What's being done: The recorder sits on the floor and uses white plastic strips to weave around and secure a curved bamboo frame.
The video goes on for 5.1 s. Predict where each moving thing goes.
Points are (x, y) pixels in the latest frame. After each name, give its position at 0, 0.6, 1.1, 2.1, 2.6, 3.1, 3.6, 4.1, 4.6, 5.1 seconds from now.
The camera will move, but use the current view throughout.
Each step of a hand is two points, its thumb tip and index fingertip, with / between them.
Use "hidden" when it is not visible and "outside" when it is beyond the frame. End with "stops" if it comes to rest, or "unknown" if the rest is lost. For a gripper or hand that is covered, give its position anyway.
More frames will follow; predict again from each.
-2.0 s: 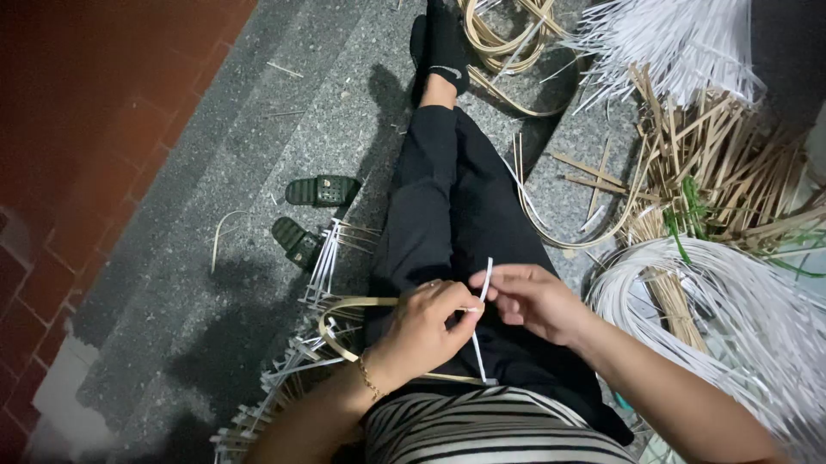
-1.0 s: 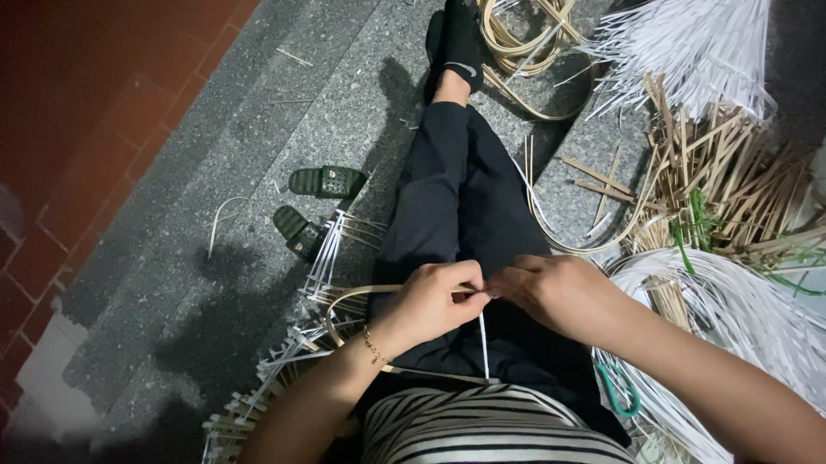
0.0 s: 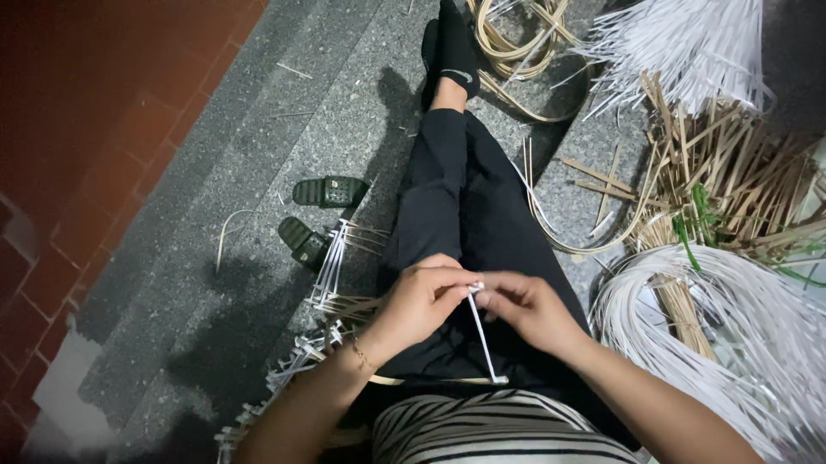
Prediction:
curved bamboo frame with white-wrapped crossbar: (355, 338) (333, 334) (347, 333) (469, 328) (342, 300) hidden hidden hidden hidden hidden
U-shaped bamboo strip: hidden hidden hidden hidden (573, 245) (415, 366) (417, 359) (488, 360) (481, 340) (394, 328)
short bamboo stick with bent ends: hidden hidden hidden hidden hidden hidden hidden hidden (767, 149) (555, 290)
left hand: (467, 287)/(476, 277) (472, 292)/(487, 283) (467, 283)/(471, 275) (382, 244)/(367, 220) (337, 294)/(326, 292) (418, 226)/(402, 213) (454, 228)/(456, 221) (440, 245)/(437, 242) (414, 213)/(421, 204) (462, 233)/(472, 222)
right hand: (485, 293)/(475, 278) (484, 298)/(477, 304) (474, 290)/(473, 298) (530, 231)/(502, 239) (595, 262)/(588, 257) (428, 389)/(417, 363) (610, 251)/(608, 245) (719, 161)/(719, 158) (750, 158)/(741, 163) (569, 264)/(558, 272)

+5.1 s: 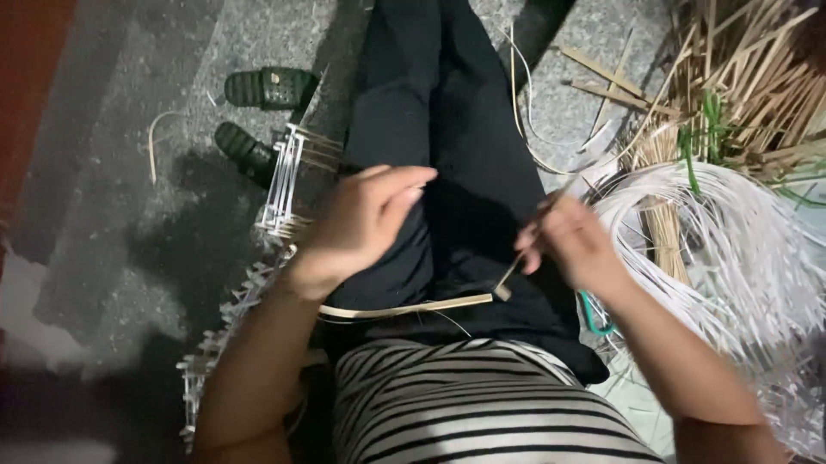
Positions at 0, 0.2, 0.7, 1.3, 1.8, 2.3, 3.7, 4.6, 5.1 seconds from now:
U-shaped bamboo strip: (329, 312) (331, 314) (285, 266) (296, 272) (339, 246) (320, 255) (301, 272) (296, 265) (295, 272)
short bamboo stick with bent ends: (532, 242) (509, 247) (492, 252) (474, 263) (486, 265) (486, 263) (476, 275) stops
long white plastic strip: hidden hidden hidden hidden hidden (599, 240) (541, 189) (542, 201) (505, 164)
left hand: (418, 188)/(432, 170) (428, 199)/(442, 179) (459, 207)/(471, 187) (474, 220)/(481, 214) (473, 216)/(474, 210) (479, 211)/(476, 197) (474, 230)/(475, 220) (477, 221)/(474, 208) (477, 223)/(480, 208)
right hand: (553, 213)/(538, 219) (509, 238)/(497, 250) (486, 252)/(482, 257) (468, 260)/(469, 268) (564, 244)/(566, 239) (590, 238)/(597, 241) outside/(816, 171) (501, 231)/(502, 221) (495, 200)/(490, 197)

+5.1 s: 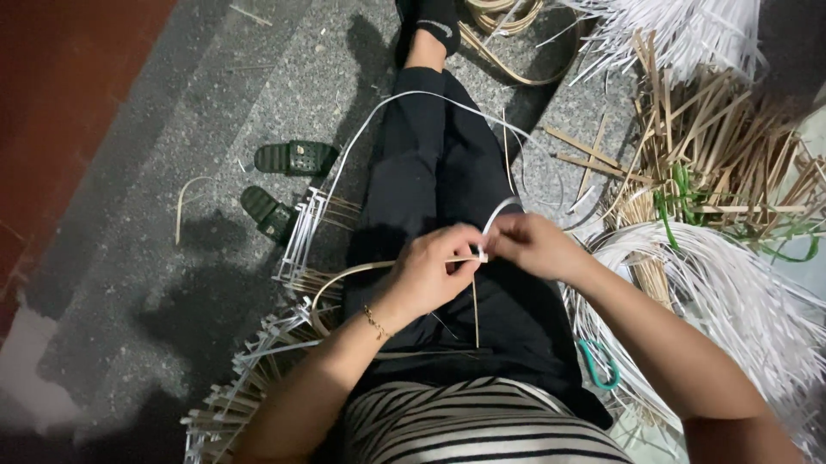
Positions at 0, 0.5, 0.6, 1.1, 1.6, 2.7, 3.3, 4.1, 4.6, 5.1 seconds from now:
long white plastic strip: (497, 213) (498, 146) (496, 138) (480, 194) (487, 192) (511, 207) (491, 207) (529, 256) (487, 193) (464, 174)
left hand: (477, 262)/(478, 249) (473, 262)/(472, 257) (476, 262)/(471, 257) (484, 265)/(473, 264) (470, 253)/(473, 250) (468, 264)/(473, 261) (465, 272)/(465, 271) (465, 258)/(457, 257) (471, 268)/(457, 262) (463, 271)/(462, 265)
right hand: (490, 245)/(485, 243) (488, 259)/(497, 257) (488, 250)/(500, 244) (478, 236)/(486, 246) (483, 253)/(482, 244) (482, 300)/(489, 297) (448, 289)/(444, 291) (716, 265)/(716, 250) (470, 235)/(476, 255) (450, 227)/(467, 235)

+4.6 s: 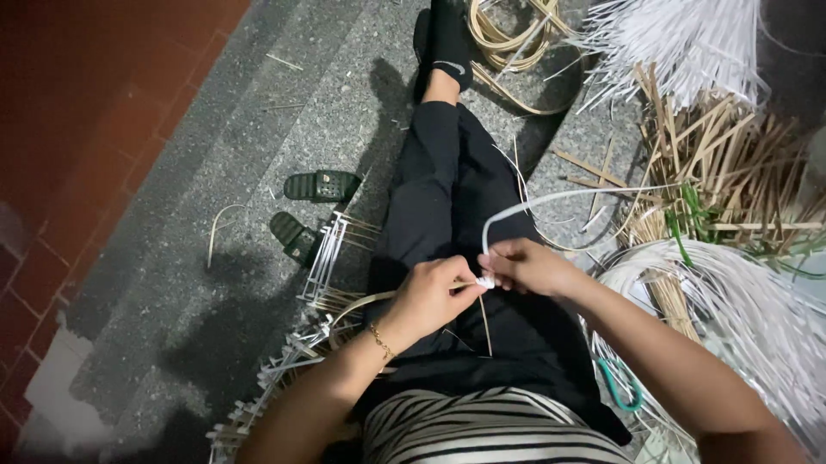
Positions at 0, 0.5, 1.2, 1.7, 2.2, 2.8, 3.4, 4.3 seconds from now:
U-shaped bamboo strip: (333, 329) (337, 322) (340, 319) (354, 343) (367, 360) (379, 366) (379, 359) (377, 353)
short bamboo stick with bent ends: (487, 320) (487, 320) (486, 314) (485, 317) (502, 298) (529, 263) (525, 313) (528, 293)
long white plastic strip: (497, 217) (474, 199) (556, 227) (534, 257) (476, 241) (562, 284) (474, 261) (455, 317)
left hand: (482, 288)/(468, 282) (473, 290)/(473, 285) (468, 274)/(470, 267) (475, 282)/(470, 272) (451, 259)/(458, 264) (457, 265)/(449, 260) (454, 293)/(441, 291) (456, 275)/(451, 276)
right hand: (482, 257)/(490, 277) (462, 249)/(479, 258) (487, 297)/(504, 305) (707, 204)/(709, 190) (494, 247)/(496, 238) (472, 301)/(461, 286) (477, 251)/(485, 256) (467, 343)/(464, 347)

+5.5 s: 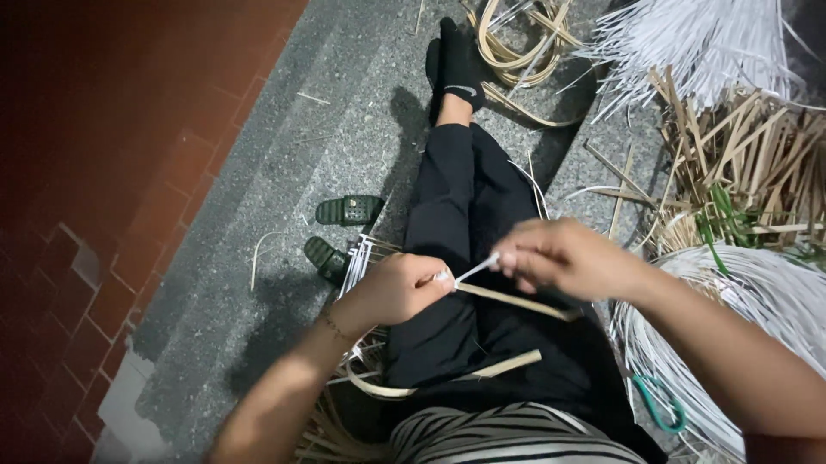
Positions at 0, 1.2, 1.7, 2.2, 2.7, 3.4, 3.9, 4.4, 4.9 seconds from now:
U-shaped bamboo strip: (359, 382) (363, 383) (367, 389) (366, 388) (355, 402) (372, 396) (357, 394) (354, 392) (354, 387)
short bamboo stick with bent ends: (514, 300) (519, 339) (522, 294) (505, 304) (486, 298) (547, 376) (527, 320) (529, 321) (522, 325)
long white plastic strip: (480, 267) (515, 297) (479, 324) (481, 321) (500, 298) (525, 334) (480, 331) (483, 337) (476, 324)
left hand: (450, 285)/(444, 287) (449, 316)/(439, 315) (458, 297)/(453, 297) (464, 305)/(451, 303) (466, 306)/(454, 302) (489, 355)/(485, 339) (470, 313)/(460, 312) (474, 314)/(467, 314) (469, 310)/(467, 312)
right hand: (506, 263)/(499, 269) (579, 300)/(558, 279) (496, 351)/(508, 347) (504, 344)/(499, 344) (507, 307)/(502, 306) (510, 319)/(507, 330) (488, 356)/(489, 362) (495, 360)/(485, 360) (486, 332)/(478, 334)

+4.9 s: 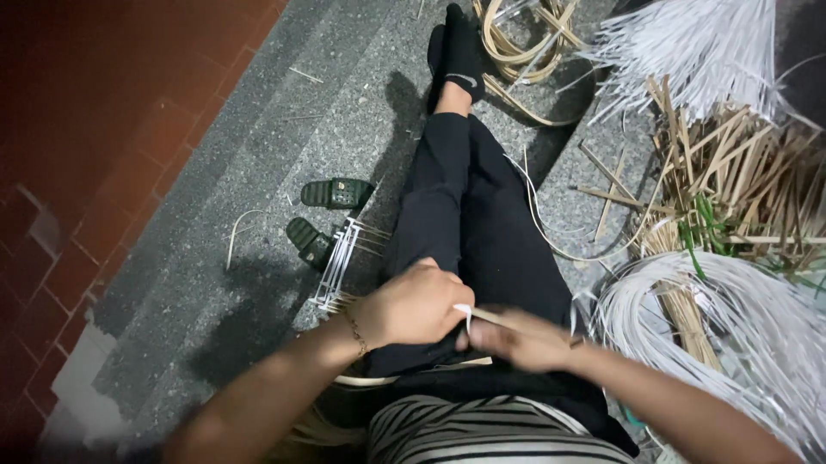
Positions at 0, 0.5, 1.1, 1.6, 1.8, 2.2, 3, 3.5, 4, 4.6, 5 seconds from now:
U-shaped bamboo strip: (342, 379) (346, 381) (367, 380) (359, 378) (344, 387) (351, 393) (365, 380) stops
short bamboo stick with bent ends: (514, 325) (514, 337) (505, 346) (508, 327) (513, 310) (504, 307) (518, 352) (513, 319) (514, 332) (506, 338) (507, 336)
long white plastic strip: (467, 322) (469, 323) (475, 305) (480, 286) (472, 331) (480, 328) (487, 325) (484, 339) (481, 339) (490, 292) (485, 313)
left hand: (463, 307)/(460, 310) (466, 322)/(462, 318) (463, 331)/(449, 329) (465, 319)/(450, 312) (466, 308)/(456, 308) (463, 306)/(451, 307) (479, 343)/(466, 335) (473, 317)/(458, 318) (474, 323)/(466, 321) (473, 334)/(460, 324) (475, 337)/(466, 328)
right hand: (477, 330)/(469, 332) (479, 341)/(470, 346) (491, 310)/(493, 322) (497, 277)/(495, 285) (484, 356)/(485, 360) (504, 344)/(494, 340) (500, 319)/(484, 316) (507, 356)/(503, 369) (491, 362)/(481, 368) (506, 286)/(506, 304) (497, 310)/(489, 309)

